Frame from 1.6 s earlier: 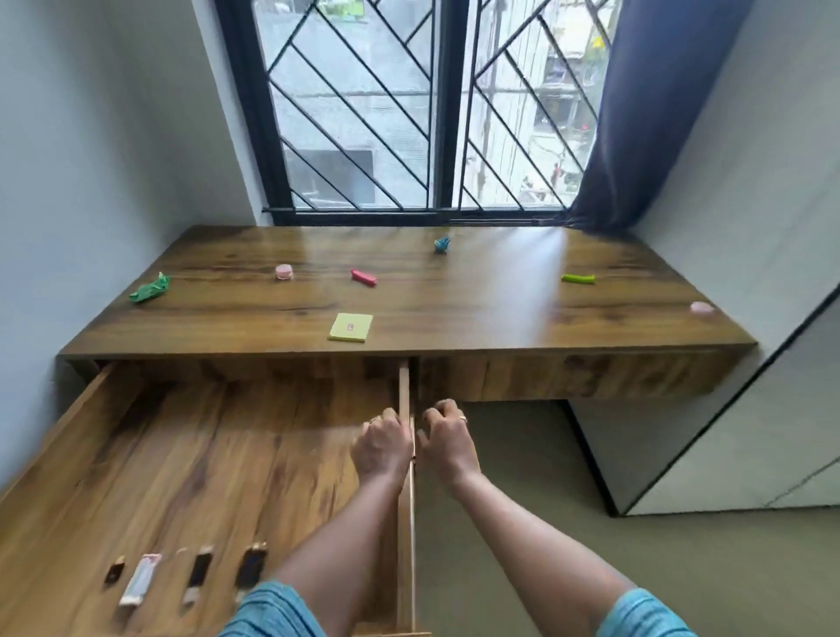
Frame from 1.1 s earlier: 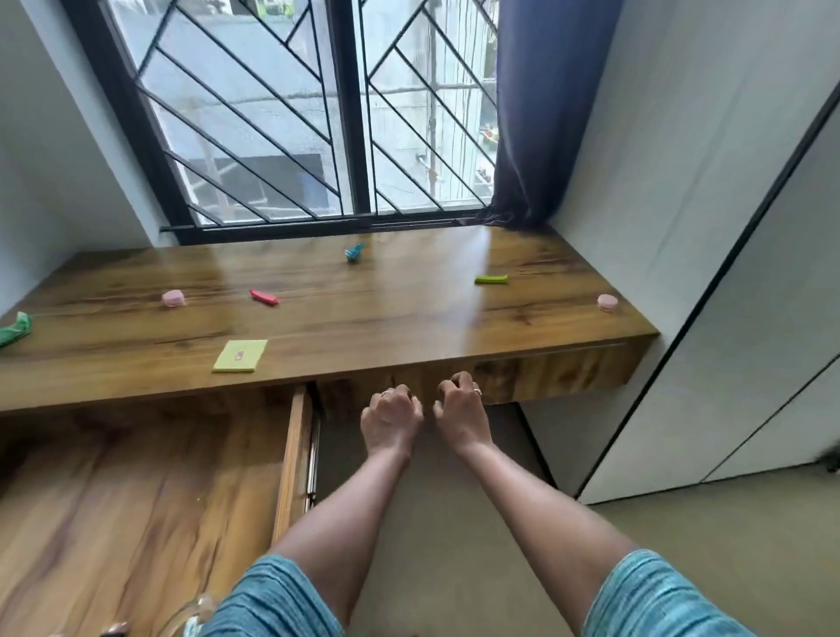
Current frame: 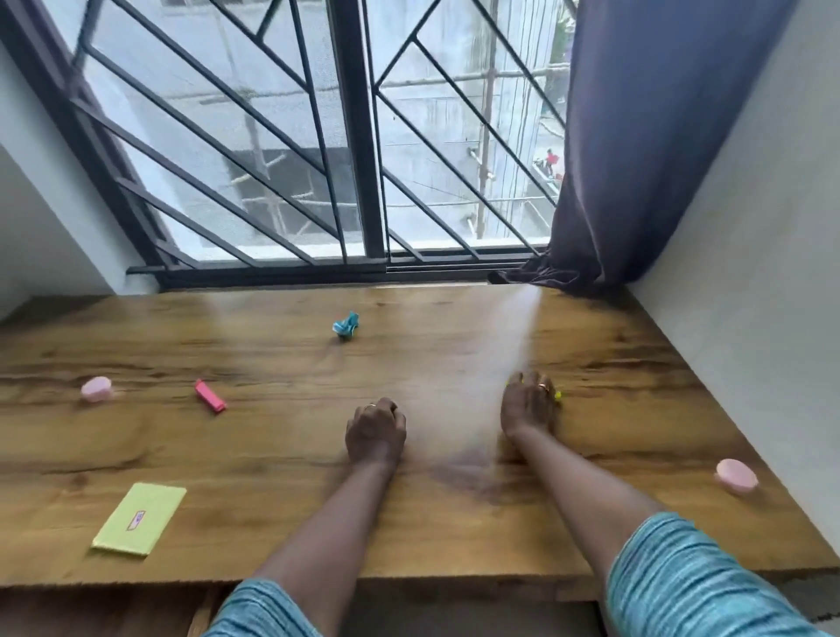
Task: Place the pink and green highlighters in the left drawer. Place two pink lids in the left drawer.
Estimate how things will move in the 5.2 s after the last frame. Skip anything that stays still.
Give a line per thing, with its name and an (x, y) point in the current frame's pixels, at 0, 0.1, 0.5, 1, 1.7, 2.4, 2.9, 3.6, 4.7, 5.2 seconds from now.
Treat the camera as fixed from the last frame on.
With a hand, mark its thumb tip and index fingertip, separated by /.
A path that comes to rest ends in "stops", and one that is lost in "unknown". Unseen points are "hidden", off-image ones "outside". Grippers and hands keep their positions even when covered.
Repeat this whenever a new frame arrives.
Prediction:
pink highlighter: (210, 395) (210, 395) (210, 395) (189, 409) (152, 433) outside outside outside outside outside
green highlighter: (556, 395) (556, 395) (556, 395) (511, 395) hidden hidden outside outside outside outside
left hand: (394, 409)/(392, 409) (381, 398)/(378, 397) (267, 384)/(261, 390) (213, 382)/(190, 396) (157, 432)/(152, 436) outside outside outside outside outside
right hand: (524, 380)/(527, 380) (516, 387)/(508, 399) (499, 381)/(505, 365) (481, 397)/(482, 395) (351, 449)/(358, 446) outside outside outside outside outside

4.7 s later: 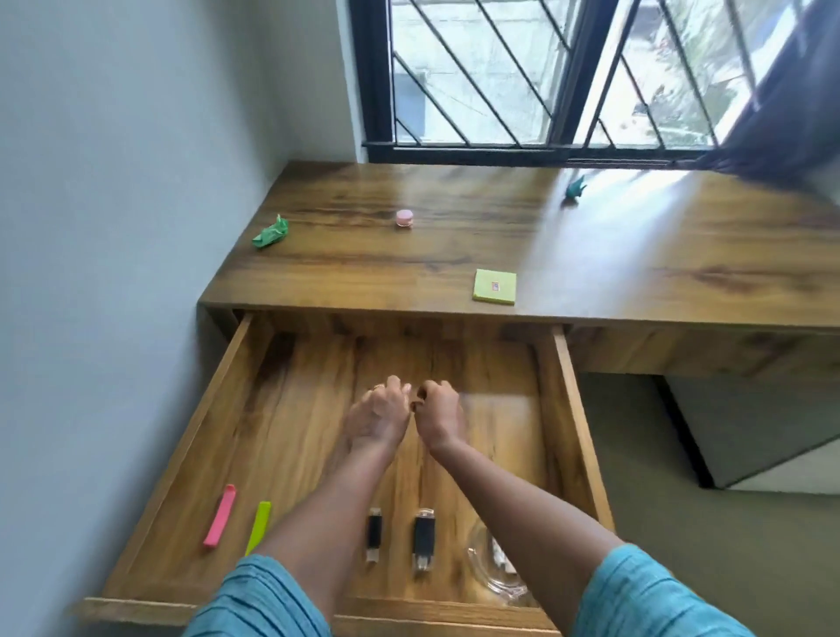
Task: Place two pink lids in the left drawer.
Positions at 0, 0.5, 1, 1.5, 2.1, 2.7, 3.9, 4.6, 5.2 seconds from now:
round pink lid: hidden outside outside outside hidden hidden (545, 244) (566, 380) (496, 451)
round pink lid: (404, 218) (404, 218) (404, 218) (404, 218) (404, 218) (404, 218) (420, 227) (453, 397) (463, 453)
left hand: (406, 382)/(397, 389) (663, 372)/(646, 375) outside/(837, 337) outside (804, 258)/(796, 253) (612, 248)/(596, 243) (429, 230)/(412, 220) (470, 404)/(447, 380) (473, 459)/(459, 434)
right hand: (420, 396)/(420, 398) (684, 379)/(678, 370) outside outside outside (675, 248)/(663, 243) (541, 251)/(531, 232) (565, 382)/(543, 366) (494, 450)/(483, 440)

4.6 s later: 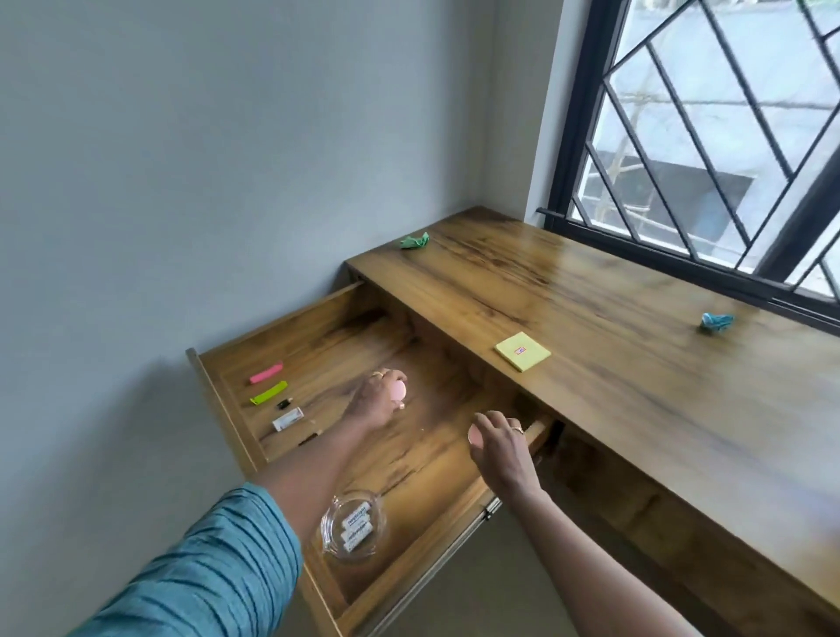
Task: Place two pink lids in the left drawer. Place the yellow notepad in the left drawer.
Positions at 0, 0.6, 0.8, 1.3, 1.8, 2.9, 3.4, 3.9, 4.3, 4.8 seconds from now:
round pink lid: (474, 435) (414, 466) (415, 478) (418, 486) (421, 493) stops
round pink lid: (398, 390) (398, 451) (390, 456) stops
yellow notepad: (522, 351) (522, 351) (522, 351) (522, 351) (522, 351) (393, 367) (361, 413) (349, 412) (341, 412) (341, 412)
wooden drawer: (354, 427) (354, 427) (354, 427) (354, 427) (354, 427) (354, 427) (354, 427) (354, 427) (354, 427) (341, 409)
left hand: (402, 401)/(402, 375) (398, 459)/(409, 439) (390, 466)/(404, 444) (380, 473)/(397, 445) (437, 387)/(443, 370) (365, 376)/(384, 369) (341, 407)/(351, 406) (331, 401)/(345, 396) (279, 437)/(286, 438) (244, 470)/(267, 453)
right hand: (472, 436)/(471, 414) (413, 463)/(417, 454) (419, 474)/(422, 465) (417, 485)/(428, 469) (479, 376)/(492, 369) (380, 384)/(389, 376) (369, 419)/(381, 411) (345, 416)/(357, 414) (260, 440)/(279, 442) (253, 475)/(264, 462)

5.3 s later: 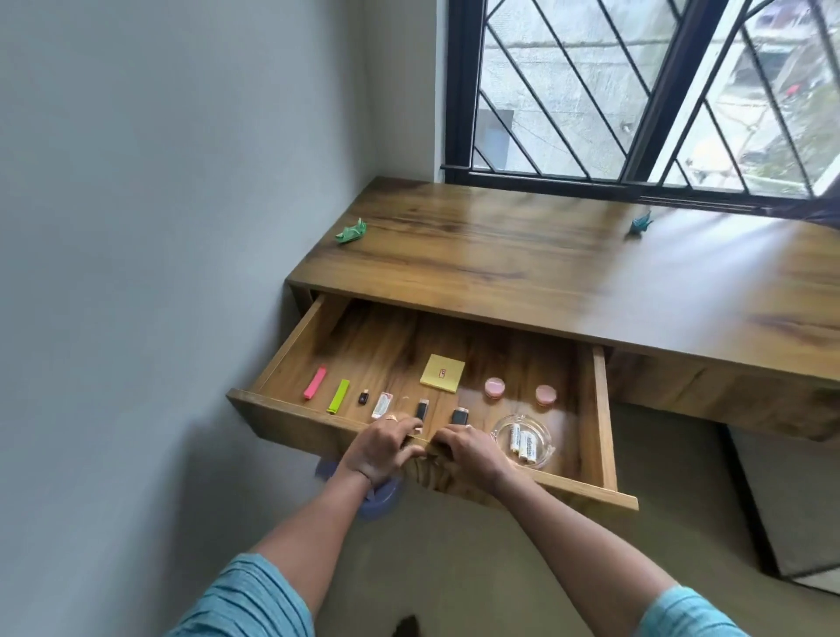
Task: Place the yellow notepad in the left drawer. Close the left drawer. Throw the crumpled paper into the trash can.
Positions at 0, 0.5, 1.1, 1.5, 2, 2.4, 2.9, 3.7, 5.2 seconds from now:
wooden drawer: (427, 391) (439, 358) (442, 343) (449, 330) (453, 327) (446, 305) stops
crumpled green paper: (350, 232) (350, 232) (350, 232) (350, 232) (350, 232) (350, 232) (350, 232) (350, 232) (369, 227)
crumpled blue paper: (640, 225) (640, 225) (640, 225) (640, 225) (640, 225) (640, 225) (640, 225) (632, 224) (439, 244)
left hand: (420, 451)/(418, 425) (440, 382)/(387, 376) (443, 371)/(393, 353) (448, 346)/(403, 333) (453, 340)/(412, 332) (447, 312)/(446, 327) (564, 247)/(560, 244) (601, 219)/(596, 210) (373, 238)/(360, 237)
right hand: (432, 450)/(431, 440) (460, 388)/(540, 385) (468, 360)/(537, 381) (471, 336)/(538, 357) (472, 329)/(536, 354) (489, 315)/(544, 322) (589, 260)/(600, 262) (631, 226)/(625, 227) (435, 242)/(432, 233)

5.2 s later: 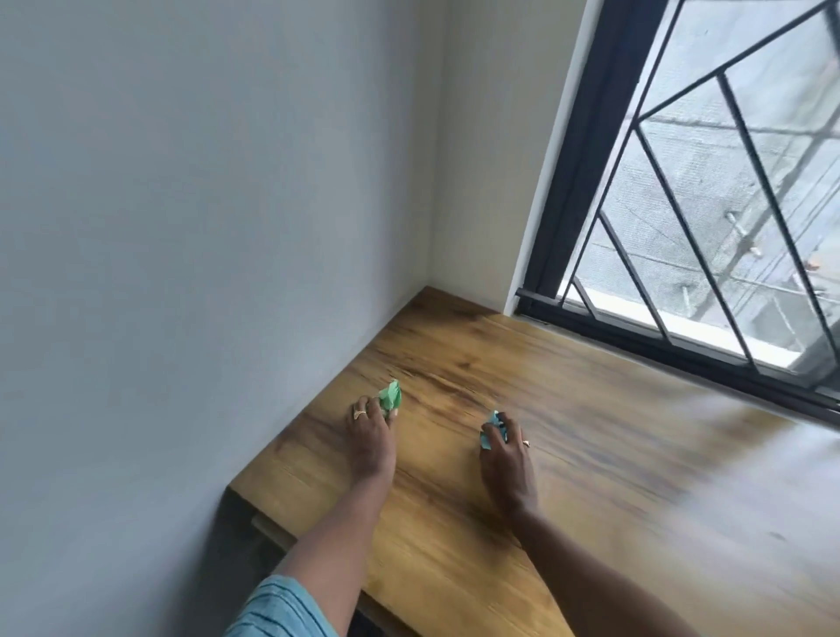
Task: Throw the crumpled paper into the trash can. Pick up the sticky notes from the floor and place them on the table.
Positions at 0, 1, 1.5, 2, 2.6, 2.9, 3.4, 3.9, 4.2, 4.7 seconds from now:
crumpled green paper: (390, 397) outside outside outside hidden hidden hidden hidden hidden hidden
crumpled blue paper: (493, 428) outside outside outside outside outside hidden hidden hidden hidden
left hand: (391, 417)/(374, 407) outside outside outside outside outside unknown
right hand: (486, 454)/(486, 433) outside outside outside outside outside outside outside outside outside

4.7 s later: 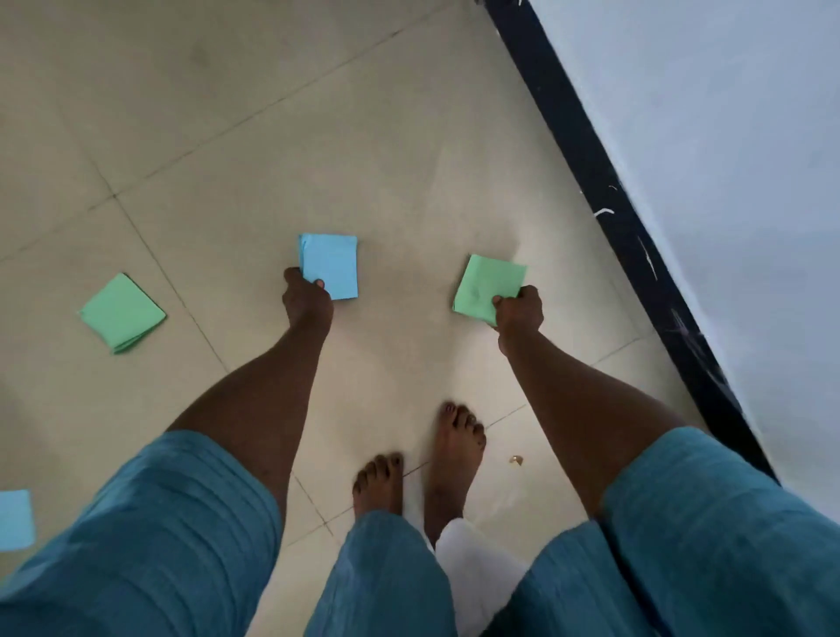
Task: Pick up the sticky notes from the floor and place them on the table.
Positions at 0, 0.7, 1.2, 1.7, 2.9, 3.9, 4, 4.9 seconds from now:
blue sticky note: (329, 265) (624, 631) hidden hidden hidden hidden hidden hidden
green sticky note: (488, 288) outside hidden hidden hidden hidden hidden hidden
left hand: (312, 282)/(299, 278) outside/(583, 628) unknown
right hand: (500, 303)/(509, 300) outside unknown

